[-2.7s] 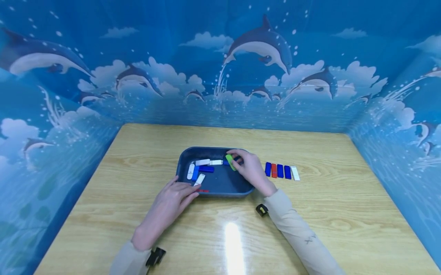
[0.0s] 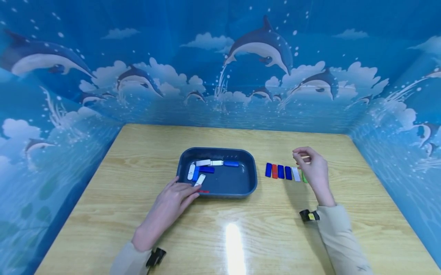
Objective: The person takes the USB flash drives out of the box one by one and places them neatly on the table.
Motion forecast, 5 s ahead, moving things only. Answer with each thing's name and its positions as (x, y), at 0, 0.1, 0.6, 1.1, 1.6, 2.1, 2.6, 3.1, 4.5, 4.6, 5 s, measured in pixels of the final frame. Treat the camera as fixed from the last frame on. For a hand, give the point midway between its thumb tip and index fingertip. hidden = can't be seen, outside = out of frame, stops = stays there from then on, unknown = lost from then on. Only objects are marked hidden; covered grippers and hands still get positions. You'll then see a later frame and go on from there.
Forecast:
white USB flash drive: (201, 180) (201, 180) (201, 180) (199, 182) (203, 185) (211, 183) (215, 172) (263, 160) (267, 189) stops
right hand: (293, 153) (286, 151) (226, 167) (199, 183) (201, 185) (209, 184) (212, 171) (261, 156) (269, 172) (266, 170) (237, 169)

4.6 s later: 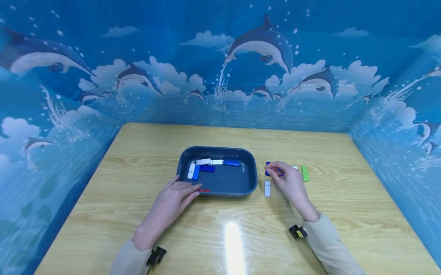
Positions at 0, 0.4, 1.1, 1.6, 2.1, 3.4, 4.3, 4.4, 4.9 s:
blue USB flash drive: (232, 163) (232, 163) (228, 163) (229, 169) (237, 158) (276, 189) stops
right hand: (266, 169) (237, 168) (228, 168) (227, 168) (235, 157) (275, 187) (245, 169) (234, 171) (204, 173)

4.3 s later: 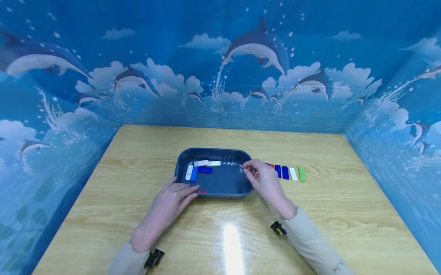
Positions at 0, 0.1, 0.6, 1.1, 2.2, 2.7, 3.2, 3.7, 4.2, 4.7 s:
dark blue USB flash drive: (205, 170) (205, 170) (202, 170) (205, 177) (227, 166) (278, 176) (282, 189) stops
right hand: (242, 170) (231, 172) (202, 174) (201, 177) (224, 162) (276, 172) (281, 186) (283, 181) (265, 172) (217, 174)

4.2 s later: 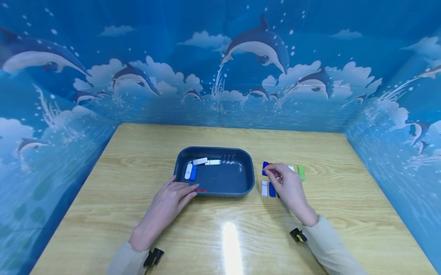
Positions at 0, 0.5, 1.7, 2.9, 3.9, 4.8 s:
white USB flash drive: (213, 162) (213, 162) (212, 172) (260, 158) (290, 190) hidden
right hand: (265, 171) (217, 173) (211, 172) (257, 156) (289, 188) (262, 171)

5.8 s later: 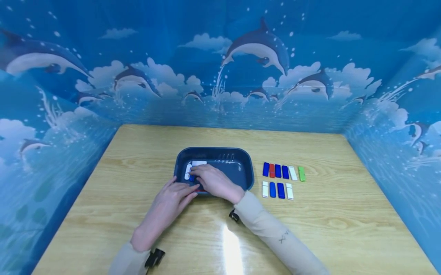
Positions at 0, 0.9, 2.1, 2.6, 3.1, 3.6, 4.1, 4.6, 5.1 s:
light blue USB flash drive: (192, 178) (195, 175) (206, 175) (221, 165) (277, 166) (299, 187) (297, 192) stops
right hand: (194, 176) (197, 177) (203, 176) (219, 166) (275, 164) (296, 183) (299, 184) (281, 171) (221, 169)

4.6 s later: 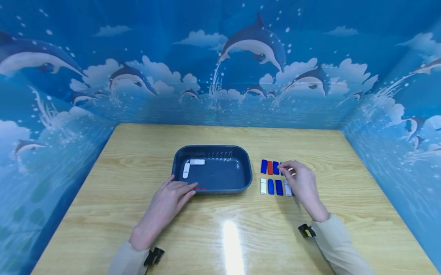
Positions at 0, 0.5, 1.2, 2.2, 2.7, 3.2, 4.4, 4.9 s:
pale gray USB flash drive: (197, 162) (197, 162) (195, 166) (201, 171) (226, 160) (278, 157) (304, 190) (304, 190)
right hand: (279, 168) (218, 167) (195, 168) (198, 171) (223, 158) (276, 154) (306, 178) (279, 167)

